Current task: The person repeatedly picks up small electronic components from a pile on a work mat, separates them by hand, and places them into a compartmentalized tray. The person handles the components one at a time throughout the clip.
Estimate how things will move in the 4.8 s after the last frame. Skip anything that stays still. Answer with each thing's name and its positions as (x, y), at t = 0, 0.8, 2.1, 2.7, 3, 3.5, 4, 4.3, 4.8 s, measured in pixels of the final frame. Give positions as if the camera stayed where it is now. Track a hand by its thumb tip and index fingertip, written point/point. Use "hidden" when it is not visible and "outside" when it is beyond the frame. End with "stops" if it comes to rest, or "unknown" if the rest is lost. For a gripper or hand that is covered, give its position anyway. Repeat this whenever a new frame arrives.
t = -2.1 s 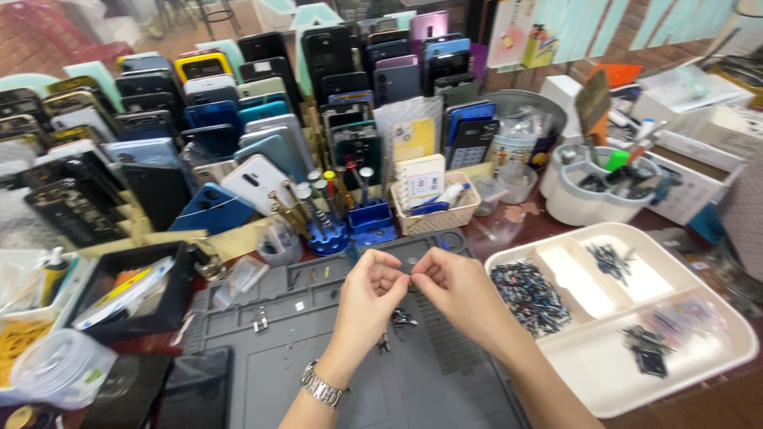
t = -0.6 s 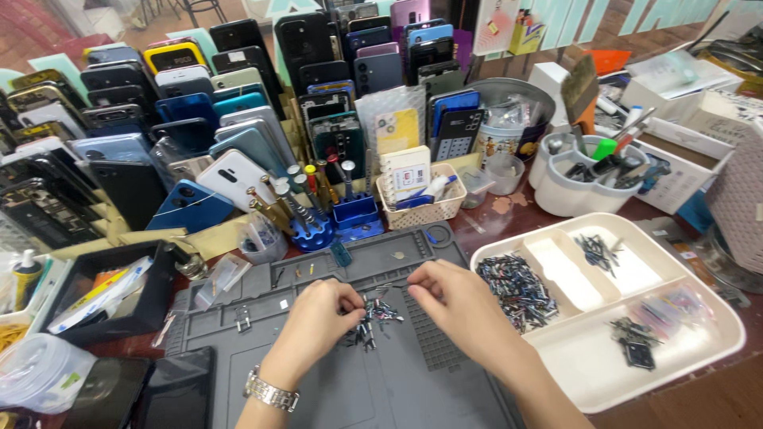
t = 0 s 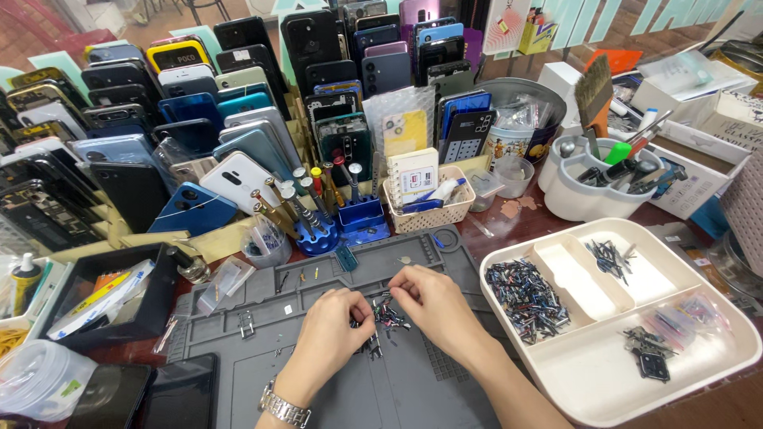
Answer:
small dark phone button: hidden hidden hidden (383, 301) (371, 297) (369, 298) (404, 283) (508, 257) (523, 249)
left hand: (370, 322)/(362, 320) (370, 314)/(367, 306) (364, 312)/(358, 311) (359, 321)/(353, 316) (365, 306)/(367, 306) (365, 304)/(371, 308) (401, 291)/(405, 291) (497, 269)/(495, 263) (516, 260)/(512, 257)
right hand: (395, 292)/(398, 287) (379, 302)/(381, 306) (393, 300)/(399, 297) (389, 301)/(394, 300) (378, 304)/(378, 297) (374, 301)/(374, 302) (410, 288)/(409, 291) (518, 254)/(524, 255) (531, 249)/(536, 245)

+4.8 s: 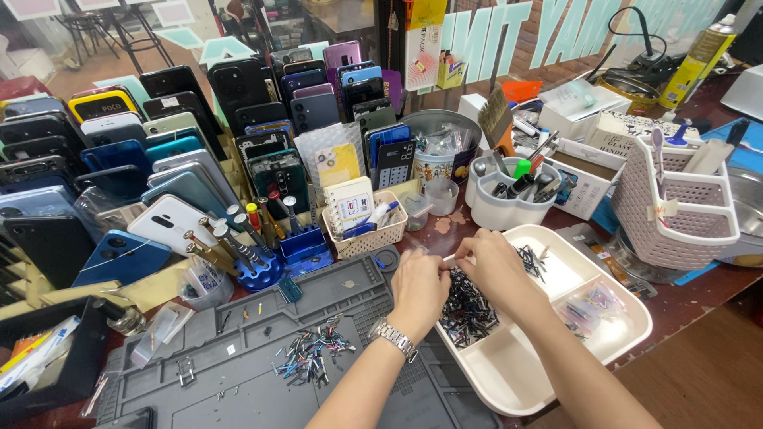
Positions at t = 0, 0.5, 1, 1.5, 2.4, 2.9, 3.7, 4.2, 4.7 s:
left hand: (446, 273)/(443, 271) (374, 301)/(375, 292) (313, 356)/(303, 342) (307, 350)/(300, 348) (301, 320)/(310, 321) (304, 322)/(314, 323) (306, 322)/(315, 324) (293, 310)/(298, 305) (304, 313)/(298, 311)
right hand: (459, 261)/(463, 257) (385, 301)/(388, 288) (323, 350)/(321, 334) (320, 348)/(322, 339) (314, 321)/(312, 320) (314, 320)/(313, 321) (313, 318)/(312, 319) (317, 311)/(313, 315) (313, 319)/(314, 321)

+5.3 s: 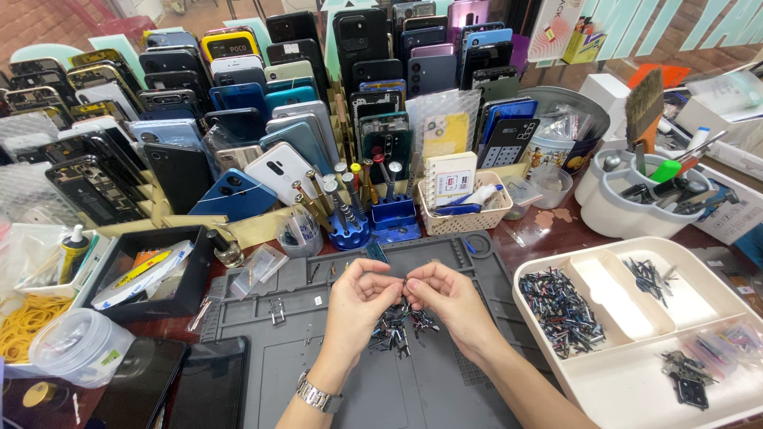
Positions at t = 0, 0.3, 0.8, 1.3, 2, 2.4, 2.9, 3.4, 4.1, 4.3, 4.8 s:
small black phone button: (404, 281) (405, 281) (405, 284) (404, 283) (409, 281) (532, 264) (548, 273) (542, 275) hidden hidden hidden
thin dark component strip: hidden hidden (395, 279) (395, 274) (399, 282) (513, 270) (543, 274) (538, 277) hidden hidden hidden
left hand: (396, 286)/(389, 270) (399, 284)/(390, 269) (394, 279)/(384, 265) (387, 279)/(386, 265) (397, 277)/(405, 264) (507, 273)/(519, 267) (536, 275)/(536, 266) (539, 277)/(524, 258) (469, 265)/(462, 258) (427, 275)/(425, 271) (392, 313)/(385, 298)
right hand: (412, 283)/(407, 281) (411, 283)/(406, 281) (418, 277)/(411, 277) (419, 276)/(412, 276) (420, 278)/(415, 279) (540, 263)/(535, 264) (558, 278)/(557, 269) (554, 273)/(542, 275) (528, 239)/(533, 238) (517, 243)/(521, 235) (418, 313)/(418, 297)

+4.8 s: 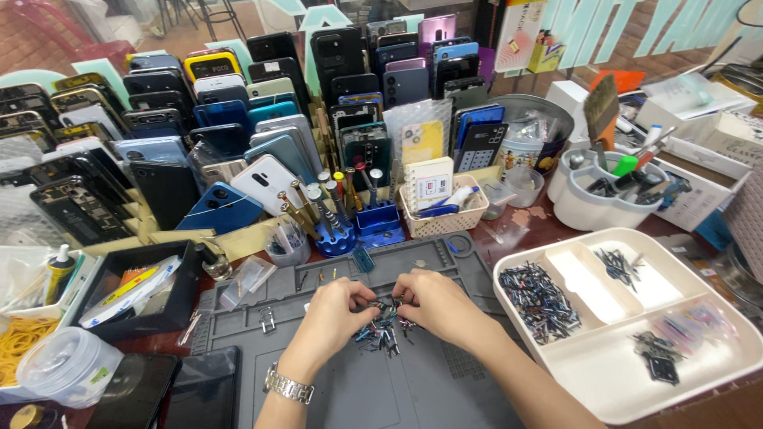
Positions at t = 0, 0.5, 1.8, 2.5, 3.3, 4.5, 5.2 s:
small dark phone button: hidden (385, 298) (377, 281) (389, 293) (379, 283) (546, 286) hidden
left hand: (376, 313)/(370, 300) (374, 306)/(371, 302) (370, 280)/(368, 275) (379, 303)/(373, 304) (375, 287)/(376, 286) (545, 290)/(538, 286) (392, 308)/(388, 297)
right hand: (402, 312)/(402, 297) (390, 300)/(396, 296) (381, 286)/(384, 283) (390, 294)/(394, 291) (386, 288)/(378, 279) (552, 292)/(552, 285) (414, 317)/(414, 302)

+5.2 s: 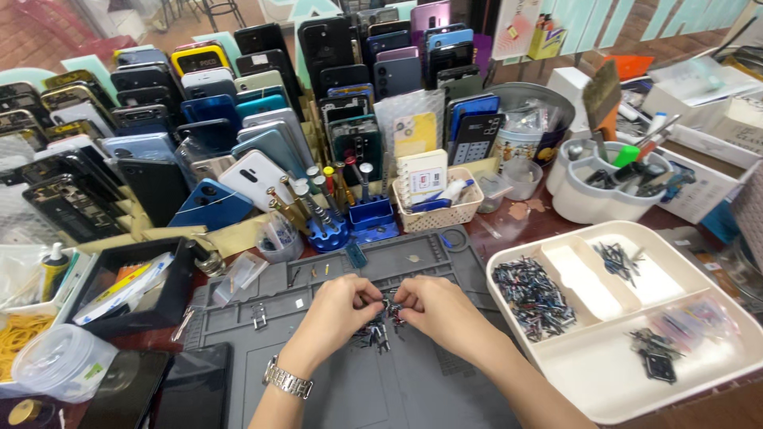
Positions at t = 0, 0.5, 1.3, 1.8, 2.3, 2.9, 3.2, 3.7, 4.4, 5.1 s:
small dark phone button: hidden (375, 308) (372, 288) (372, 285) (379, 285) (376, 282) (424, 264) (535, 278) hidden hidden
left hand: (380, 308)/(376, 297) (372, 311)/(365, 306) (368, 289)/(374, 292) (372, 292)/(369, 283) (357, 320)/(357, 307) (371, 286)/(378, 288) (419, 268)/(425, 272) (532, 287)/(527, 280) (360, 286)/(361, 287) (354, 290)/(355, 290)
right hand: (402, 317)/(402, 302) (382, 314)/(386, 307) (375, 295)/(372, 285) (377, 288)/(375, 284) (383, 284)/(383, 286) (381, 284)/(375, 279) (430, 269)/(425, 266) (544, 281)/(542, 275) (388, 346)/(385, 329) (378, 344)/(383, 336)

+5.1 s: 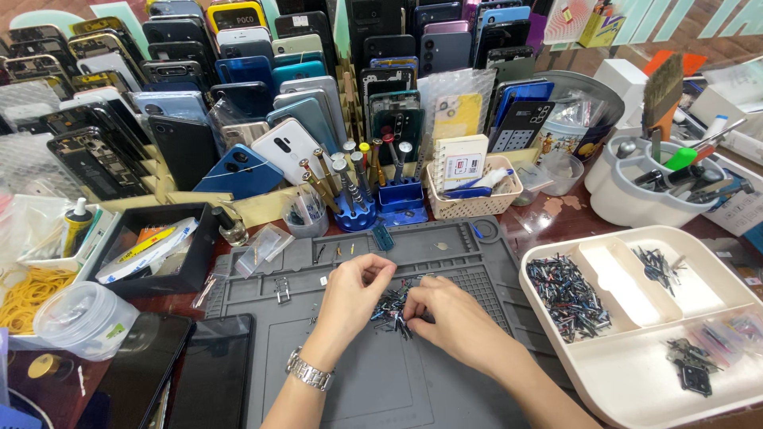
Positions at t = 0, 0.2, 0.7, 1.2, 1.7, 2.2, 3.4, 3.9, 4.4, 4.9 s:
small dark phone button: hidden hidden (390, 302) (388, 284) (392, 272) (410, 279) (404, 268) (444, 262) (583, 308) hidden
left hand: (390, 269)/(390, 269) (388, 290)/(386, 287) (381, 304)/(378, 296) (381, 281)/(380, 281) (383, 277)/(387, 277) (405, 301)/(402, 288) (392, 264)/(400, 263) (439, 265)/(443, 264) (582, 279)/(579, 274) (567, 290)/(563, 287)
right hand: (412, 326)/(417, 319) (411, 315)/(418, 309) (399, 308)/(404, 300) (394, 296)/(394, 286) (398, 280)/(398, 282) (414, 281)/(419, 279) (413, 274)/(410, 273) (451, 266)/(450, 267) (592, 312)/(598, 313) (576, 306)/(590, 299)

